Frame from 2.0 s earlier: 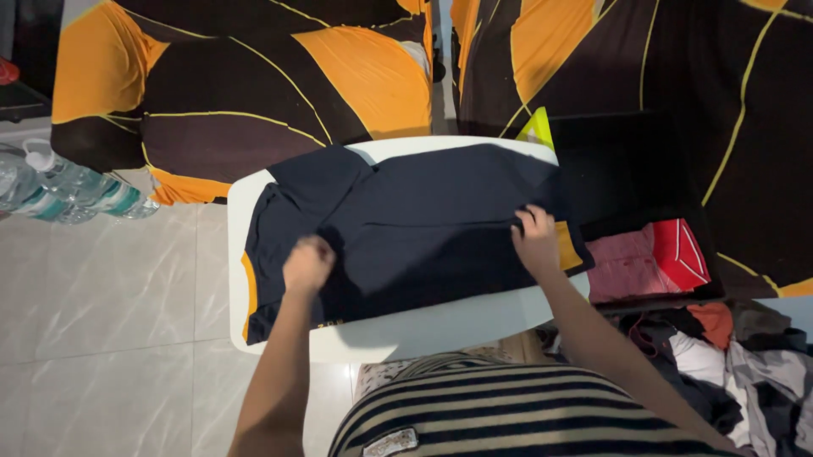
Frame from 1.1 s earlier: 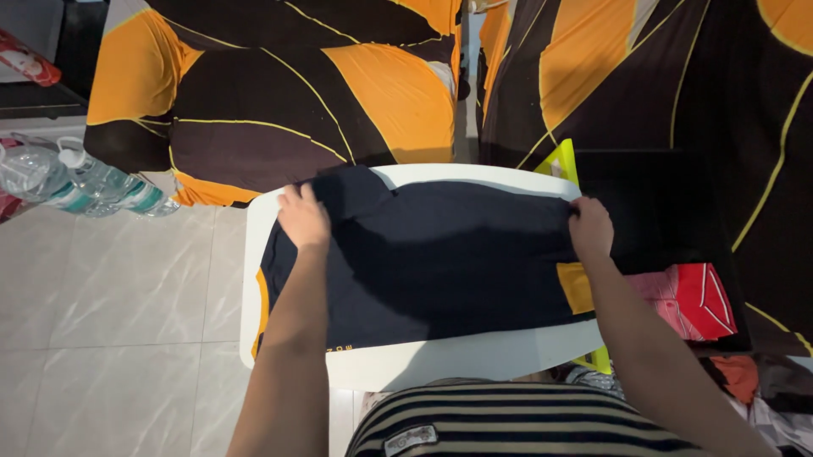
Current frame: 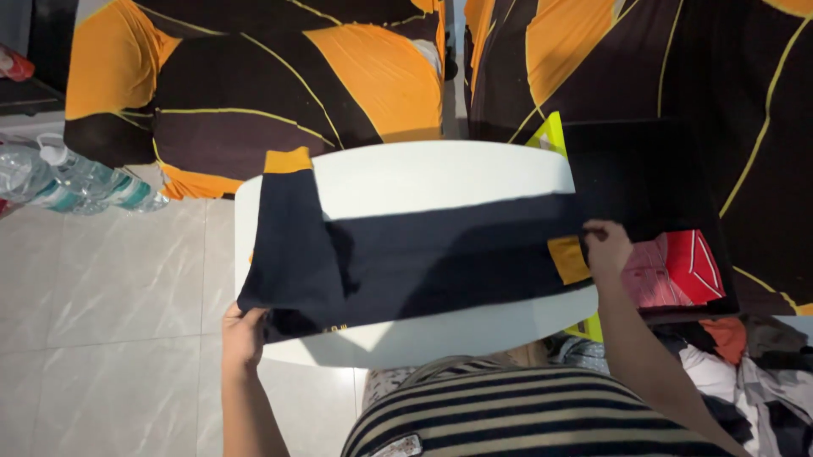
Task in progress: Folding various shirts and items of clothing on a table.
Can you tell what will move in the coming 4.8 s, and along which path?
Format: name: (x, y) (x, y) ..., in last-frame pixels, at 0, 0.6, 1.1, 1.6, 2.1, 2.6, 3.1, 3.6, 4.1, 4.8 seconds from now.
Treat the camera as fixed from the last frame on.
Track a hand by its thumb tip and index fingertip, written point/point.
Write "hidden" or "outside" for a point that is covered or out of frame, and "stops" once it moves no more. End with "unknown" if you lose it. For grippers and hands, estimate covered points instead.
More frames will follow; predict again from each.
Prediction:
navy long-sleeve shirt with yellow collar and cuffs: (419, 264) (417, 263) (410, 256) (414, 252) (414, 252) (411, 252) (408, 253) (415, 250) (401, 253) (412, 259)
left hand: (266, 306)/(264, 301) (260, 278)/(253, 277) (260, 248)/(247, 251) (414, 256)/(402, 225) (354, 254)/(330, 231) (272, 234)/(246, 244) (257, 226)/(240, 232) (257, 205)/(246, 213) (393, 257)/(388, 258) (263, 228)/(261, 239)
right hand: (588, 234)/(588, 223) (573, 235)/(569, 224) (550, 224)/(564, 197) (444, 254)/(444, 219) (522, 225)/(540, 196) (492, 255)/(498, 221) (492, 257)/(498, 222) (490, 259)/(496, 222) (424, 249)/(403, 243) (458, 269)/(419, 273)

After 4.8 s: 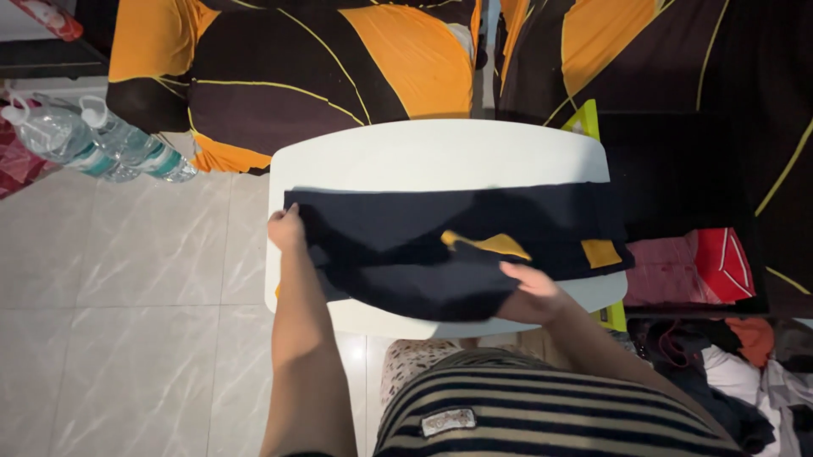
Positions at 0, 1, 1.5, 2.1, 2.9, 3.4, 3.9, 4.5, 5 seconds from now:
navy long-sleeve shirt with yellow collar and cuffs: (445, 251) (451, 235) (443, 236) (432, 245) (435, 255) (448, 258) (392, 254) (380, 254) (423, 257)
left hand: (296, 205)/(292, 215) (356, 229)/(348, 213) (329, 222)/(322, 215) (382, 228)/(373, 208) (368, 242)/(342, 216) (363, 236)/(329, 217) (363, 237)/(369, 235) (323, 254)/(319, 241) (354, 257)/(336, 235)
right hand: (501, 264)/(460, 264) (599, 201)/(580, 186) (582, 222)/(589, 217) (594, 224)/(606, 216) (566, 248)/(616, 236) (582, 248)/(585, 244) (440, 246)/(442, 222) (439, 272)/(435, 243) (490, 266)/(502, 252)

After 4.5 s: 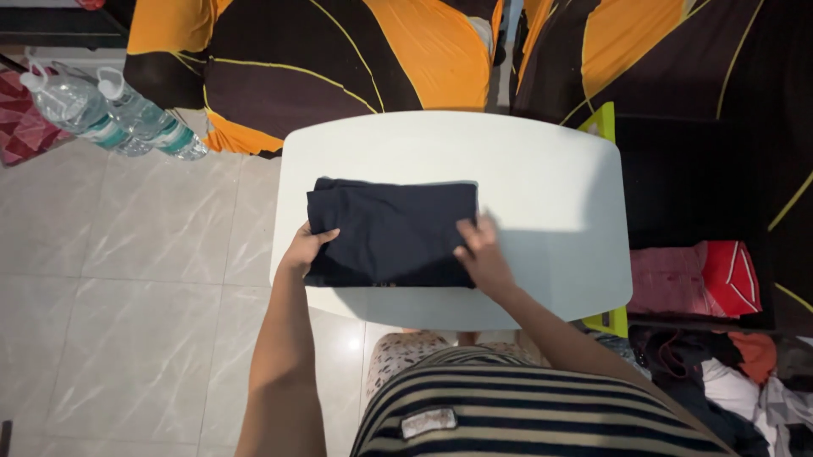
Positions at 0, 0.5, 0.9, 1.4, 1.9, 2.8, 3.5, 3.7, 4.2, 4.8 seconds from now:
navy long-sleeve shirt with yellow collar and cuffs: (394, 235) (437, 242) (443, 244) (430, 242) (451, 212) (454, 196) (460, 223) stops
left hand: (338, 232)/(334, 219) (368, 237)/(352, 213) (432, 240)/(428, 208) (434, 235)/(427, 239) (471, 182)/(483, 186) (354, 213)/(390, 201) (445, 241)/(442, 203) (430, 204)/(409, 173) (417, 203)/(388, 173) (416, 214)/(373, 207)
right hand: (452, 257)/(450, 227) (504, 255)/(518, 243) (476, 237)/(482, 207) (491, 247)/(490, 240) (489, 199)/(503, 190) (568, 206)/(532, 197) (494, 231)/(509, 198) (495, 212)/(517, 180) (504, 219)/(530, 186) (524, 219)/(550, 201)

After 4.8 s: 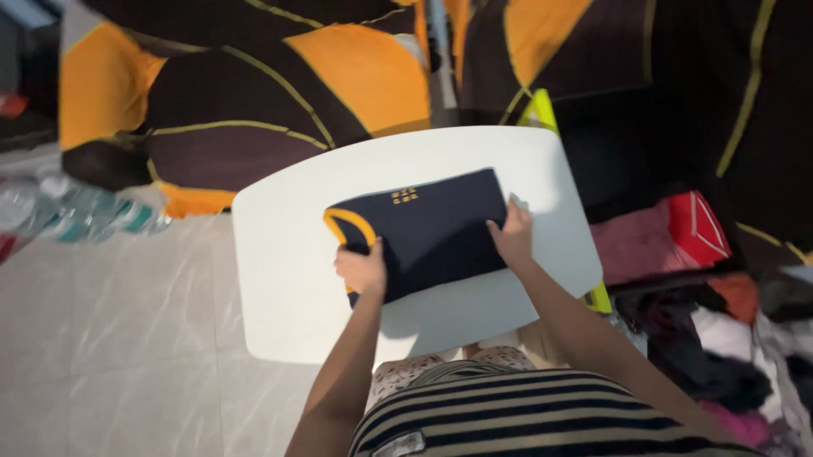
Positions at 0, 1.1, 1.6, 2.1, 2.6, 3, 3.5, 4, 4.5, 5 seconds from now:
navy long-sleeve shirt with yellow collar and cuffs: (426, 235) (469, 206) (496, 266) (497, 283) (648, 270) (660, 238) (670, 214) (686, 204) (752, 200) (752, 200)
left hand: (381, 241)/(338, 245) (439, 262)/(449, 268) (450, 308)/(439, 292) (426, 295)/(416, 278) (556, 275)/(548, 249) (573, 255)/(565, 227) (576, 231)/(561, 207) (577, 254)/(587, 227) (575, 262)/(575, 240) (577, 264)/(580, 248)
right hand: (487, 221)/(507, 199) (496, 263)/(474, 264) (528, 258)/(488, 247) (537, 271)/(532, 258) (693, 273)/(700, 255) (716, 244)/(737, 228) (721, 216)/(735, 199) (679, 236)/(683, 214) (697, 247)/(724, 232) (677, 243)/(694, 226)

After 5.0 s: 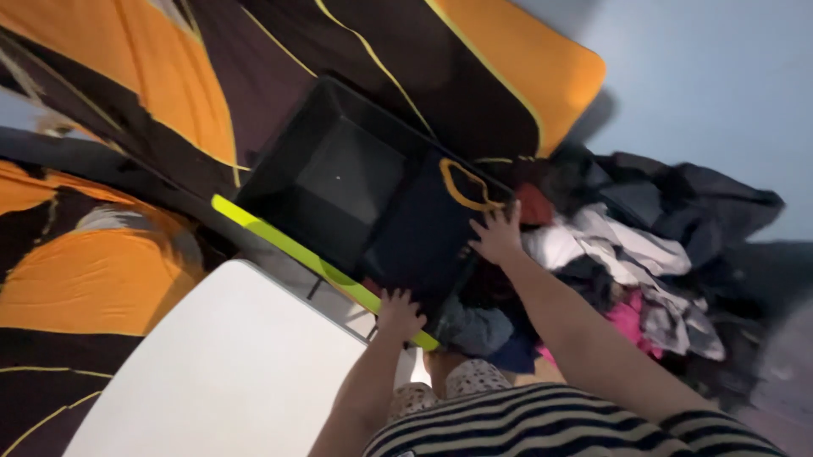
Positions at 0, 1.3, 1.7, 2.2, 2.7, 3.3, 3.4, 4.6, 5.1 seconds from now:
navy polo shirt with red trim and lettering: (584, 282) (549, 280) (498, 292) (344, 372) (328, 348) (249, 380) (252, 377) (337, 389) (335, 396)
left hand: (425, 317)/(419, 297) (505, 303)/(481, 248) (452, 282)/(454, 268) (264, 405)/(290, 382) (333, 392)/(298, 411) (283, 441)/outside (291, 450)/outside (259, 441)/outside (213, 439)/(225, 428)
right hand: (470, 244)/(472, 221) (582, 243)/(576, 240) (526, 236)/(497, 224) (365, 241)/(362, 249) (364, 286)/(359, 275) (358, 301)/(344, 278) (367, 289)/(355, 270) (359, 344)/(351, 335) (351, 342)/(340, 328)

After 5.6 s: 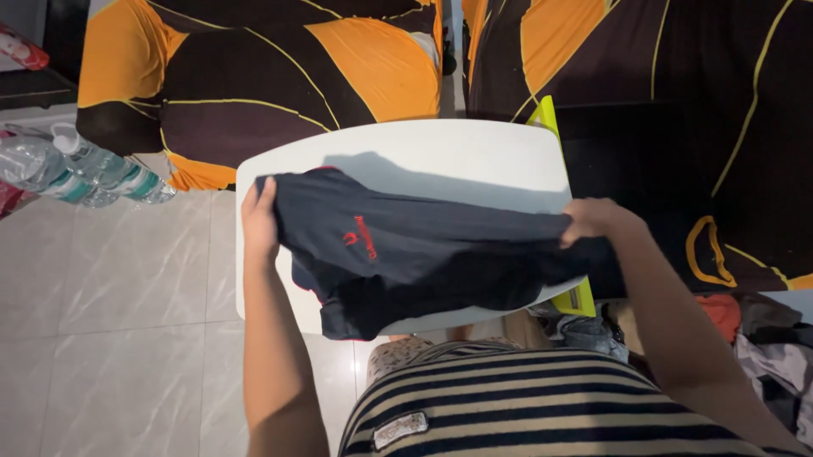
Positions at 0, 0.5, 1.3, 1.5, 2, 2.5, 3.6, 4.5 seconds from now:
navy polo shirt with red trim and lettering: (426, 254) (427, 248) (430, 201) (433, 209) (427, 218) (423, 224) (434, 234) (434, 234)
left hand: (268, 181)/(279, 178) (351, 255)/(336, 238) (326, 319)/(327, 315) (313, 286)/(309, 284) (265, 274)/(246, 272) (335, 274)/(286, 243) (384, 255)/(370, 210) (385, 254)/(374, 210)
right hand: (566, 247)/(563, 230) (522, 187)/(505, 189) (577, 252)/(577, 243) (586, 267)/(580, 261) (562, 256)/(572, 244) (567, 274)/(575, 270) (426, 195)/(427, 191) (475, 187)/(475, 190)

